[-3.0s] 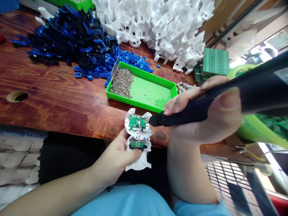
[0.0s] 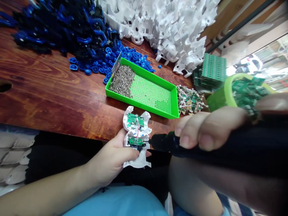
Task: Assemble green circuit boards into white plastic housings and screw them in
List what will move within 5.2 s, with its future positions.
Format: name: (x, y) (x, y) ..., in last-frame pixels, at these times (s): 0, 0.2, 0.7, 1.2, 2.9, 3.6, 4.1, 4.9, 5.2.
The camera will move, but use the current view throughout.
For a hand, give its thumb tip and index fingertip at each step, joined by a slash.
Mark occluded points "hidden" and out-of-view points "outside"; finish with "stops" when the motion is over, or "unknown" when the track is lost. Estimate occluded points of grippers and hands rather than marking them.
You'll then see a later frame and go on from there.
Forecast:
black electric screwdriver: (225, 144) (221, 143) hidden (240, 104) hidden hidden (246, 114) (252, 49) (253, 52)
left hand: (144, 153)/(144, 129) (143, 153)/(143, 129) (142, 153)/(143, 129) (143, 151)/(142, 130) (142, 152)/(143, 130) (142, 152)/(142, 129) (142, 150)/(141, 130) (141, 147)/(140, 130) (144, 147)/(141, 131)

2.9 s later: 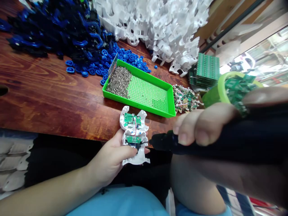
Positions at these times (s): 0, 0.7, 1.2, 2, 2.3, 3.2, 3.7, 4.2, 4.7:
black electric screwdriver: hidden (213, 139) (235, 109) (238, 49) (238, 52) hidden hidden (230, 55) (240, 48)

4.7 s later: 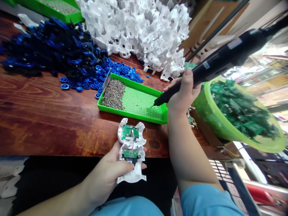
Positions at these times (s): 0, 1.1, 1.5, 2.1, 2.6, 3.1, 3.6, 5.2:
black electric screwdriver: (214, 65) (212, 118) (210, 140) (209, 148) (213, 96) (215, 65) (212, 64) (211, 161)
left hand: (137, 163)/(136, 142) (137, 165)/(136, 140) (138, 165)/(137, 140) (136, 167)/(137, 138) (137, 163)/(136, 141) (137, 161)/(136, 140) (136, 160)/(135, 140) (141, 161)/(138, 131)

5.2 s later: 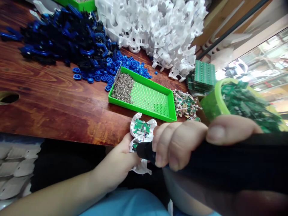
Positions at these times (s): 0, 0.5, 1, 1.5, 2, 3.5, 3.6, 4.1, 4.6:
black electric screwdriver: (220, 159) (242, 145) outside stops
white housing with green circuit boards: (142, 142) (145, 149) (158, 171) (166, 183) (168, 181) (169, 177) (172, 178) (176, 183) (180, 179)
left hand: (148, 154)/(145, 125) (149, 163)/(146, 138) (164, 185)/(156, 150) (171, 200)/(164, 163) (174, 198)/(165, 157) (166, 191)/(167, 163) (167, 191)/(175, 170) (160, 190)/(182, 176) (165, 189)/(182, 167)

